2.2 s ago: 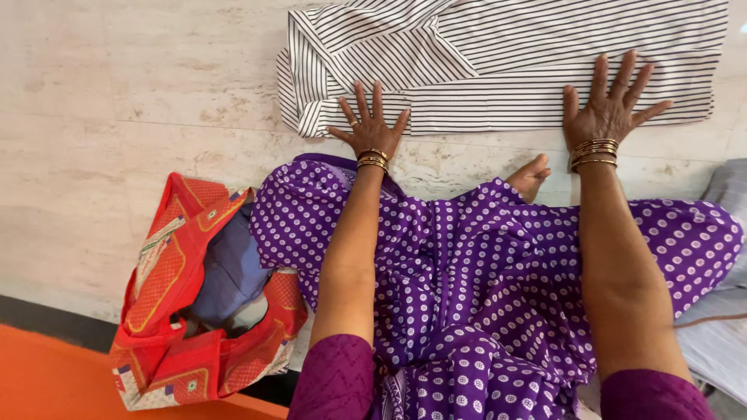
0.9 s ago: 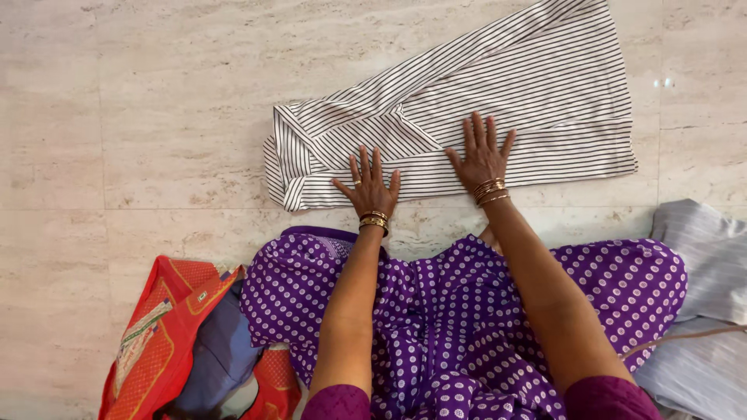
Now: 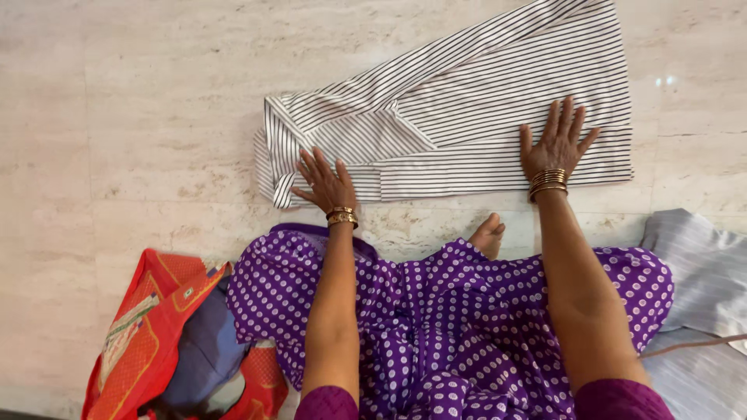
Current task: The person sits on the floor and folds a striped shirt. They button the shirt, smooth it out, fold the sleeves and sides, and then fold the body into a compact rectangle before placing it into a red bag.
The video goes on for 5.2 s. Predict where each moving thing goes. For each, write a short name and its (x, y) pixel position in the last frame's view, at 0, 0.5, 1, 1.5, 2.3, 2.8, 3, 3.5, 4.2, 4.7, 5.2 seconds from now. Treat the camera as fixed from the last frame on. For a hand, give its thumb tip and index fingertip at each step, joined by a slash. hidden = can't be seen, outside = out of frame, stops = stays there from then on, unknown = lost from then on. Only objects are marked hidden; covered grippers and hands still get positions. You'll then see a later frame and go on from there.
white shirt with black stripes: (458, 114) (458, 114) (445, 132) (452, 146) (454, 145) (450, 154) (448, 152) (449, 155) (459, 146) stops
left hand: (341, 160)/(315, 145) (323, 149)/(305, 134) (311, 113)/(306, 108) (324, 175)/(327, 170) (301, 185)/(299, 180) (298, 189)/(294, 185) (291, 184)/(287, 181) (374, 161)/(354, 140) (409, 164)/(388, 139) (408, 163)/(388, 137) (397, 162)/(385, 134)
right hand: (522, 124)/(555, 101) (518, 128)/(550, 103) (519, 122)/(551, 96) (535, 105)/(552, 94) (565, 84)/(571, 82) (583, 132)/(586, 131) (578, 138)/(583, 136) (579, 137)/(581, 138) outside outside (391, 168)/(395, 133)

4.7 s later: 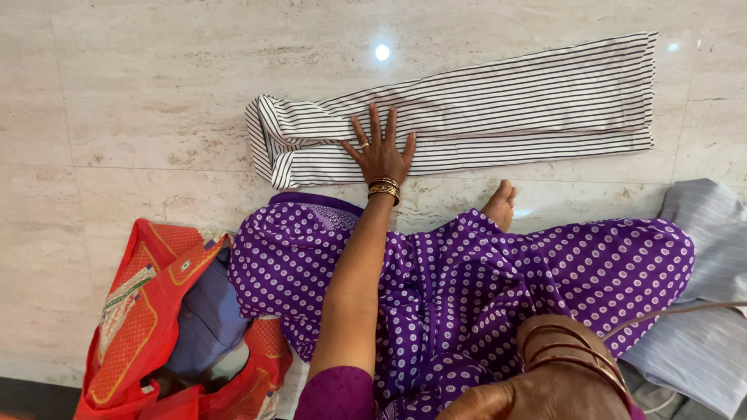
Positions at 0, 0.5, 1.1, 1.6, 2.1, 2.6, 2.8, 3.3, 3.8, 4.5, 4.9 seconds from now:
left hand: (413, 134)/(392, 107) (402, 134)/(390, 103) (409, 135)/(393, 107) (408, 135)/(392, 108) (321, 125)/(295, 107) (346, 115)/(320, 92) (336, 117)/(311, 95) (339, 119)/(313, 100) (462, 122)/(456, 93) (458, 130)/(441, 99) (458, 140)/(445, 109)
right hand: outside (395, 137)/(400, 100) (476, 98)/(505, 60) (573, 73)/(617, 43) (568, 65)/(614, 39) (578, 67)/(623, 37) (590, 64)/(632, 34) (617, 69)/(664, 45) (466, 117)/(478, 83) (623, 75)/(671, 53) (613, 107)/(634, 109)

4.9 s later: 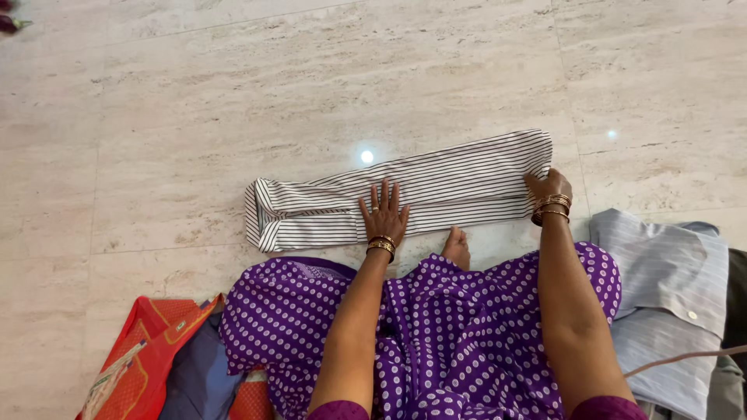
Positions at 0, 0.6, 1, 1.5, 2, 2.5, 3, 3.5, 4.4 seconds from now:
white shirt with black stripes: (409, 192) (371, 206) (358, 201) (354, 199) (360, 203) (360, 203) (337, 201) (331, 193) (355, 210)
left hand: (407, 205)/(395, 182) (384, 199)/(395, 194) (404, 204)/(393, 196) (402, 197)/(382, 178) (419, 197)/(414, 175) (417, 197)/(408, 176) (368, 200)/(384, 187) (354, 204)/(350, 200) (391, 230)/(377, 224)
right hand: (524, 177)/(541, 179) (451, 201)/(459, 175) (464, 202)/(477, 193) (463, 214)/(478, 197) (418, 186)/(422, 162) (456, 190)/(478, 173) (393, 192)/(404, 166) (403, 206)/(417, 198) (400, 194)/(399, 172)

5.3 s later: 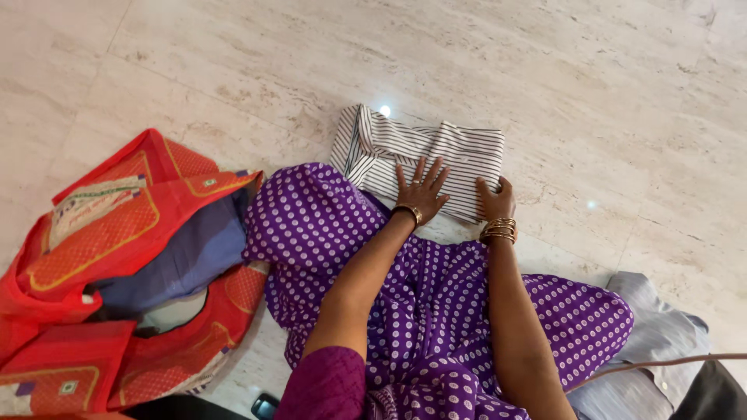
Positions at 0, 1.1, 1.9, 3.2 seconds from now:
white shirt with black stripes: (414, 157) (443, 165) (449, 183) (176, 256)
left hand: (448, 196)/(449, 168) (428, 185)/(413, 185) (432, 181)/(407, 151) (202, 242)/(180, 229)
right hand: (481, 178)/(504, 175) (487, 166)/(506, 153) (463, 191)/(493, 182) (211, 264)/(189, 238)

